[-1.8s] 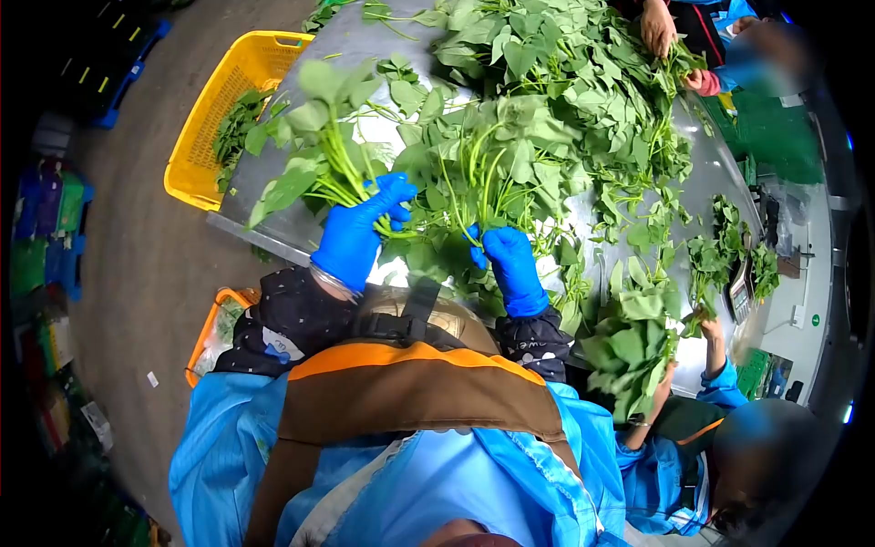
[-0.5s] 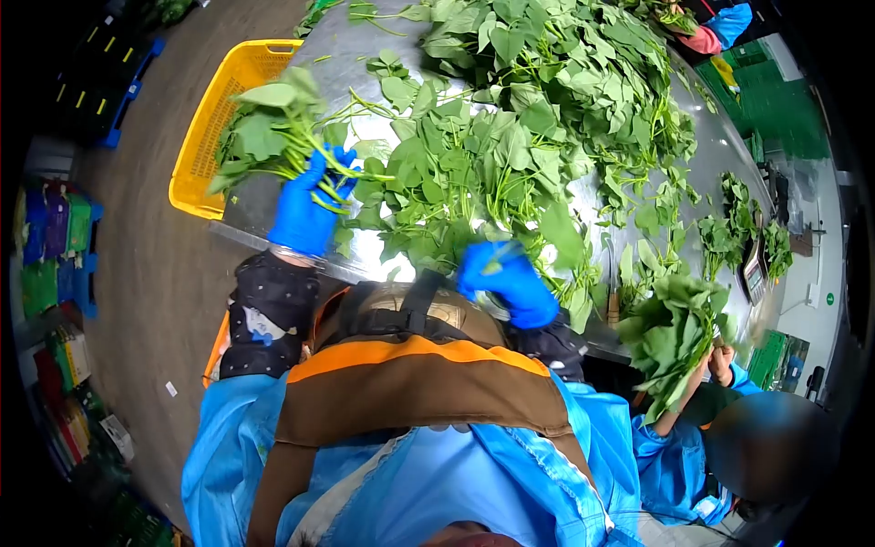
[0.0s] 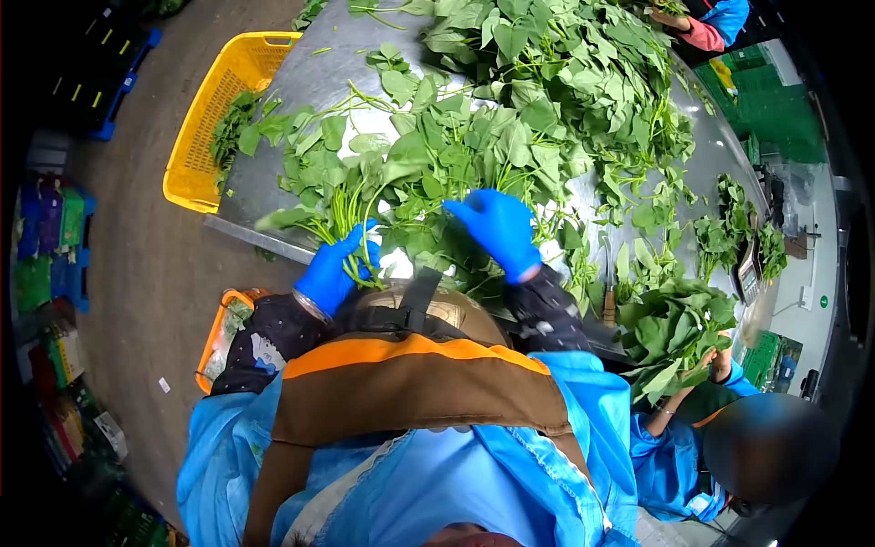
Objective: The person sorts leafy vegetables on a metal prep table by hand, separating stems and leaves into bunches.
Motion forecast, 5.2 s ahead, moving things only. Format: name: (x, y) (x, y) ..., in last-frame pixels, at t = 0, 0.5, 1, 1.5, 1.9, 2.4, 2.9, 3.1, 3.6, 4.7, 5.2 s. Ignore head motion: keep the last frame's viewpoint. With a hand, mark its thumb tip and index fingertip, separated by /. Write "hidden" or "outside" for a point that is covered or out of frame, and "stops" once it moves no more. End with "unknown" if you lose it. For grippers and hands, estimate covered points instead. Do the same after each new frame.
large bunch of leafy stems: (342, 198) (307, 148) (404, 146) (422, 144) (389, 131) (404, 141) (418, 155) (420, 154) (417, 164) (327, 161) (353, 190)
left hand: (355, 231)/(372, 228) (327, 172)/(347, 162) (439, 193)/(445, 184) (446, 198)/(448, 179) (431, 198)/(428, 165) (440, 208)/(425, 182) (450, 220)/(445, 207) (445, 216)/(442, 205) (412, 200)/(438, 192) (364, 186)/(374, 176) (382, 242)/(397, 238)
right hand: (451, 208)/(469, 214) (535, 202)/(519, 205) (486, 216)/(470, 217) (453, 215)/(449, 216) (450, 251)/(448, 245) (459, 186)/(461, 171) (522, 162)/(519, 155) (471, 198)/(466, 182) (452, 218)/(453, 207) (468, 239)/(465, 226) (475, 178)/(476, 177)

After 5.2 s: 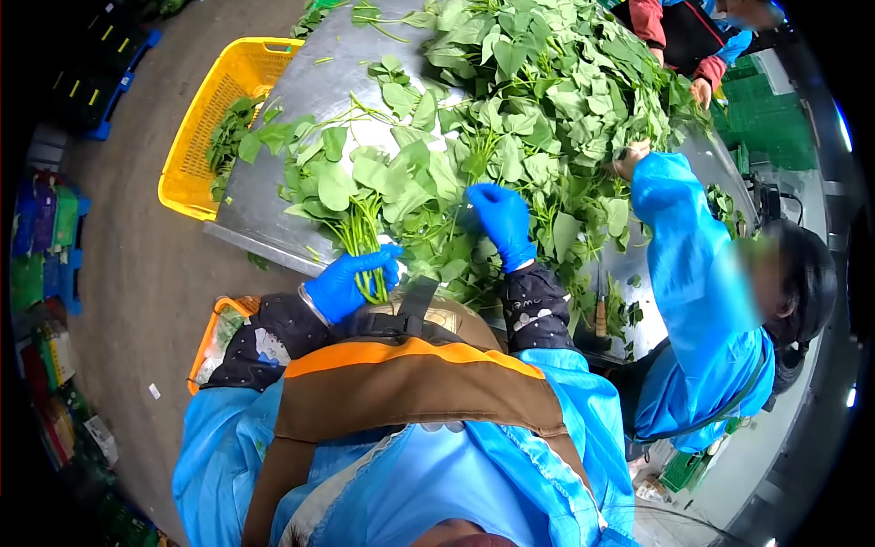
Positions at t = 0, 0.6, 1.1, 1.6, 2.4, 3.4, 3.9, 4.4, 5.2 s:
large bunch of leafy stems: (355, 202) (320, 144) (371, 138) (435, 142) (416, 101) (393, 126) (537, 143) (421, 144) (344, 197)
left hand: (383, 254)/(397, 250) (367, 177)/(383, 171) (414, 170)/(425, 165) (464, 188)/(467, 182) (439, 133)/(451, 140) (438, 189)/(433, 171) (568, 204)/(557, 187) (478, 194)/(479, 189) (437, 210)/(424, 212)
right hand: (473, 192)/(473, 191) (482, 154)/(490, 167) (503, 173)/(513, 172) (470, 214)/(484, 204) (456, 254)/(449, 257) (636, 177)/(630, 168) (566, 212)/(568, 201) (532, 231)/(539, 171) (468, 242)/(456, 244)

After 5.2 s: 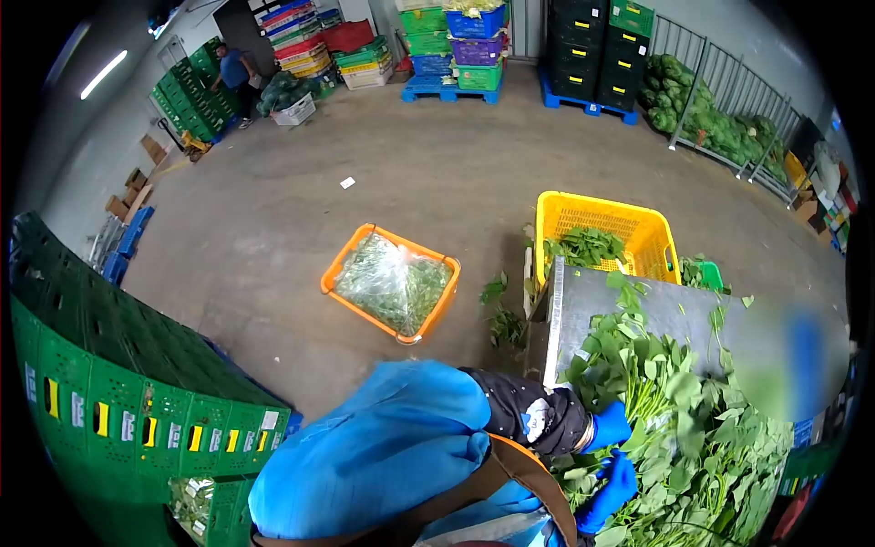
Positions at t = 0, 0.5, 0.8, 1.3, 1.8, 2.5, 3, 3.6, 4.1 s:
large bunch of leafy stems: (625, 369) (650, 386) (666, 430) (659, 400) (661, 408) (679, 449) (671, 450) (671, 436) (675, 433)
left hand: (633, 432)/(625, 425) (641, 431)/(642, 431) (640, 476)/(642, 474) (646, 421)/(648, 422) (643, 442)/(645, 439) (658, 488)/(652, 487) (646, 489)/(643, 485) (640, 461)/(652, 454) (653, 466)/(660, 464)
right hand: (622, 459)/(614, 453) (644, 487)/(640, 478) (625, 482)/(614, 479) (616, 526)/(616, 521) outside (604, 520)/(613, 517) (628, 499)/(630, 498) (624, 514)/(622, 503) (645, 511)/(645, 500)

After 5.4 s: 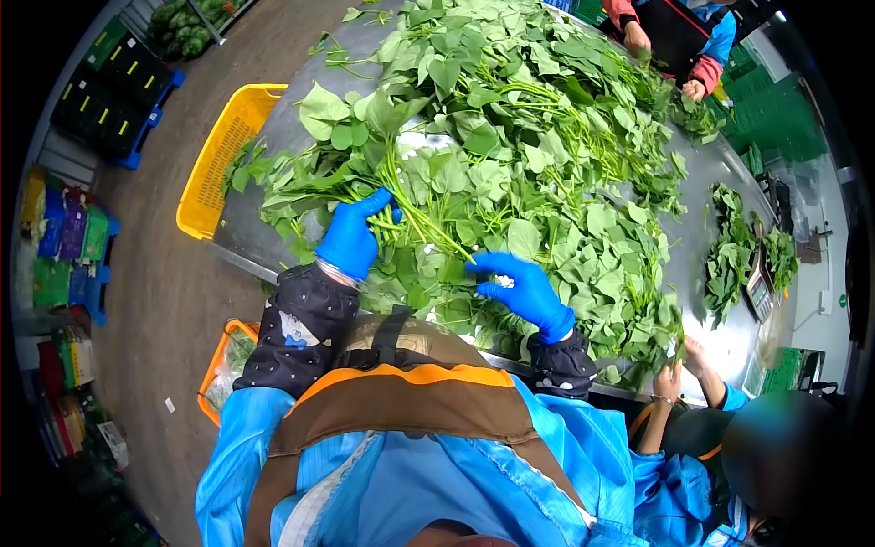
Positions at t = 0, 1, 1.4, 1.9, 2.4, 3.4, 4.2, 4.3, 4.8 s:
large bunch of leafy stems: (349, 161) (365, 168) (385, 183) (386, 201) (364, 201) (388, 199) (371, 175) (384, 170) (402, 184)
left hand: (382, 191)/(393, 186) (403, 201)/(404, 195) (425, 218)/(426, 213) (435, 248)/(435, 234) (414, 244)/(413, 241) (438, 247)/(437, 246) (418, 207)/(426, 209) (436, 214)/(435, 214) (441, 246)/(433, 238)
right hand: (488, 287)/(473, 262) (435, 270)/(422, 268) (438, 277)/(425, 281) (440, 276)/(431, 274) (462, 260)/(450, 255) (447, 265)/(435, 267) (446, 265)/(437, 264) (444, 268)/(437, 267) (455, 260)/(442, 262)

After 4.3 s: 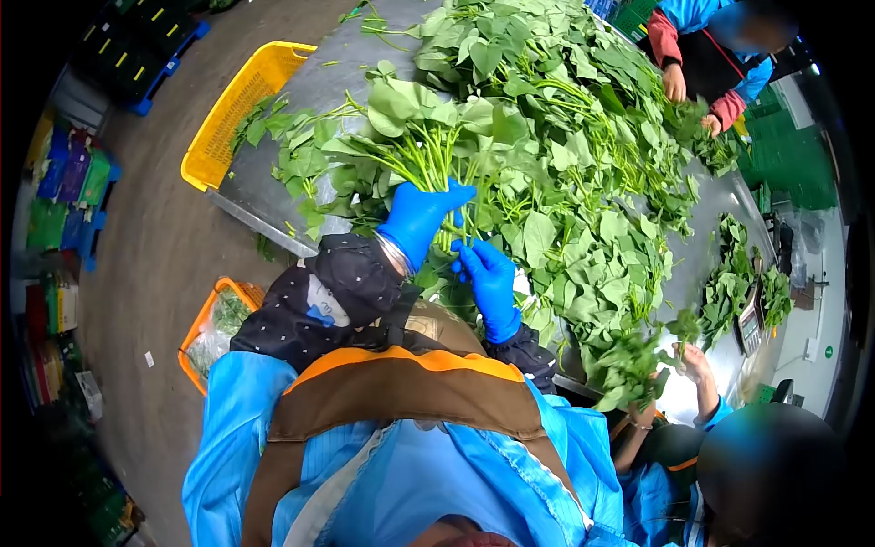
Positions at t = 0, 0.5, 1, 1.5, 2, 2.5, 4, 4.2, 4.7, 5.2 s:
large bunch of leafy stems: (421, 139) (435, 157) (353, 168) (395, 177) (339, 164) (398, 172) (427, 186) (428, 188) (427, 185) (484, 151)
left hand: (468, 193)/(465, 192) (466, 226)/(458, 217) (390, 199)/(403, 189) (418, 216)/(427, 209) (383, 191)/(395, 187) (436, 219)/(438, 207) (447, 241)/(454, 226) (449, 243)/(456, 227) (444, 231)/(453, 227) (524, 213)/(526, 199)
right hand: (463, 250)/(455, 247) (476, 243)/(462, 243) (544, 224)/(526, 212) (423, 259)/(419, 278) (491, 210)/(491, 204) (450, 226)/(450, 224) (463, 226)/(466, 218) (462, 231)/(468, 225) (464, 252)/(458, 238) (491, 242)/(501, 224)

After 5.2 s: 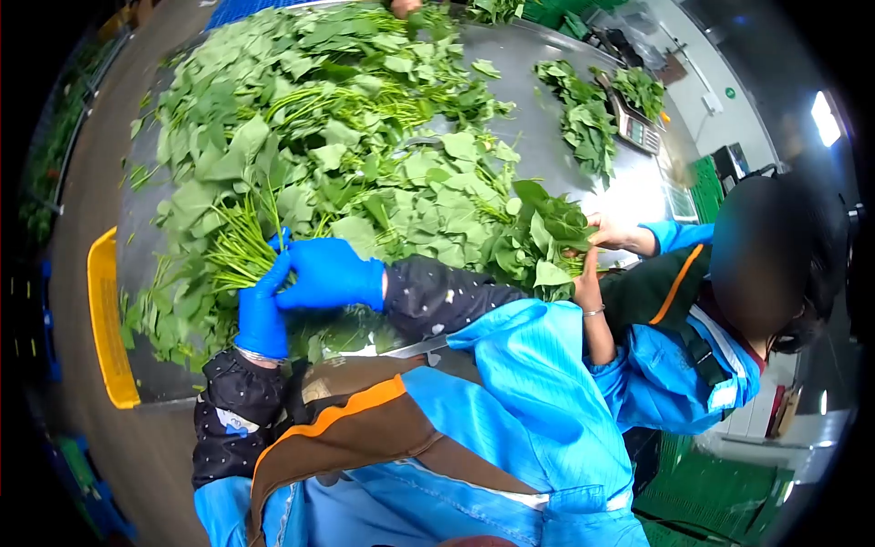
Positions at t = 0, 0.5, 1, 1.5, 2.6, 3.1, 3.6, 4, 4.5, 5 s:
large bunch of leafy stems: (243, 226) (538, 15) (573, 148) (329, 222) stops
small bunch of leafy stems: hidden hidden hidden hidden hidden (229, 245) (240, 213) (192, 269) (144, 286) (147, 303)
left hand: (285, 256)/(285, 239) (326, 228)/(333, 220) (240, 307)/(242, 301) (224, 321)/(214, 308) (178, 354)/(152, 343) (228, 339)/(208, 304) (184, 327)/(176, 310) (195, 313)/(208, 307) (153, 319)/(159, 313) (164, 324)/(172, 322)
right hand: (280, 300)/(284, 275) (512, 102)/(520, 107) (559, 207)/(566, 206) (488, 128)/(483, 118) (218, 261)/(220, 267) (241, 260)/(248, 235) (270, 235)/(265, 221) (213, 311)/(204, 306) (248, 366)/(232, 353) (177, 326)/(179, 324)

